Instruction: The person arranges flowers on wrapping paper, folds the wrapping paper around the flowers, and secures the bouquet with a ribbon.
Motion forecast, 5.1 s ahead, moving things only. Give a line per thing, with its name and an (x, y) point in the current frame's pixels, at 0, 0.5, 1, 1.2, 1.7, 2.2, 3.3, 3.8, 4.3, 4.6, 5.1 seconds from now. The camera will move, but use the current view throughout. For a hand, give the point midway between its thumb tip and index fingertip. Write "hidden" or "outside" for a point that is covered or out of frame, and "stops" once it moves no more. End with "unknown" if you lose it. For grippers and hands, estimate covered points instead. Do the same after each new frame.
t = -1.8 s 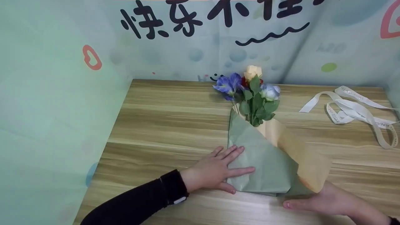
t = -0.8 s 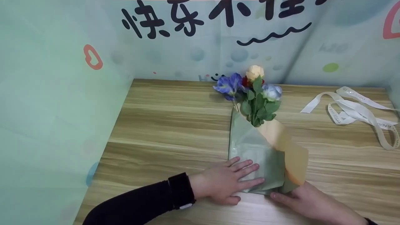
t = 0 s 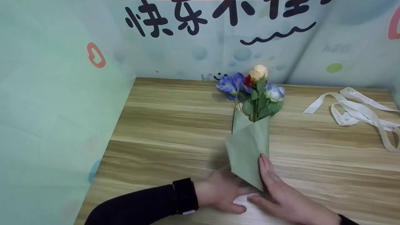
left hand: (252, 194) (247, 188) (230, 172) (227, 171) (206, 133) (242, 159) unknown
right hand: (256, 173) (249, 178) (249, 180) (246, 183) (245, 190) (246, 191) (254, 135) unknown

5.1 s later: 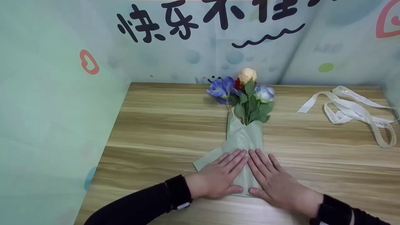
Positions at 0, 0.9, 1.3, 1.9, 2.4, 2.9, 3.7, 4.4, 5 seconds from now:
left hand: (243, 169) (240, 145) (235, 130) (246, 169) (239, 169) (232, 167) unknown
right hand: (248, 170) (248, 173) (248, 173) (249, 173) (251, 173) (253, 173) (254, 173) (251, 158) (279, 97)

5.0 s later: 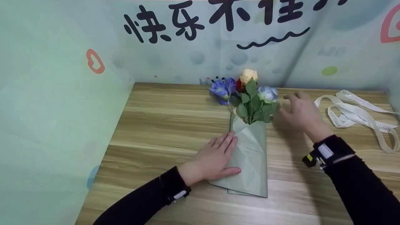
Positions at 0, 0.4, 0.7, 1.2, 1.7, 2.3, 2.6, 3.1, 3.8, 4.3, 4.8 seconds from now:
white printed ribbon: (356, 114) (356, 114) (354, 113) (339, 114) (280, 117) (267, 118) (266, 120) (263, 140) (273, 139) (272, 140) (266, 136)
right hand: (282, 99) (320, 88) (320, 94) (303, 101) (267, 116) (251, 126) (245, 131) (255, 129) (297, 122) (278, 127) (280, 131)

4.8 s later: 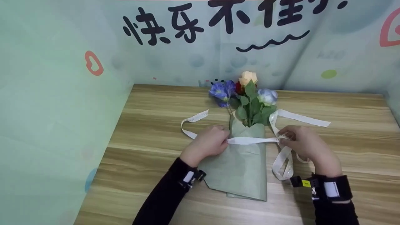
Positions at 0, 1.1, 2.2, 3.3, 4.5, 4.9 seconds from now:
white printed ribbon: (266, 140) (256, 137) (252, 136) (248, 185) (247, 205) (247, 205)
left hand: (222, 135) (226, 134) (203, 136) (191, 172) (229, 160) (231, 159)
right hand: (279, 133) (276, 136) (285, 136) (295, 185) (262, 156) (256, 157)

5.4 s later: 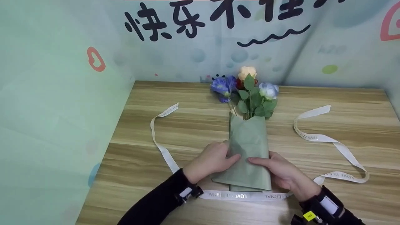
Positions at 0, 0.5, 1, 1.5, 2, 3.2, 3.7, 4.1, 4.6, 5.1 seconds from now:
white printed ribbon: (250, 196) (250, 196) (250, 196) (250, 196) (250, 196) (250, 196) (247, 195) (226, 157) (226, 143) (226, 140)
left hand: (235, 149) (232, 141) (229, 151) (225, 162) (237, 143) (227, 163) (223, 183) (223, 150) (220, 142) (211, 137)

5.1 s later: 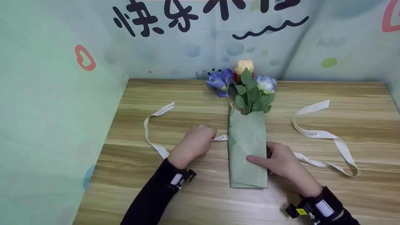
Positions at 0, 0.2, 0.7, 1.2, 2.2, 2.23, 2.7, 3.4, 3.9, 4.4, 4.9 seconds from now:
white printed ribbon: (223, 138) (224, 138) (270, 144) (271, 143) (272, 145) (271, 145) (272, 142) stops
left hand: (208, 135) (206, 134) (199, 132) (196, 132) (200, 138) (200, 138) (197, 130) (203, 133) (209, 126) (205, 113) (210, 116)
right hand: (253, 150) (267, 148) (296, 141) (317, 141) (287, 142) (289, 142) (308, 138) (305, 135) (303, 135) stops

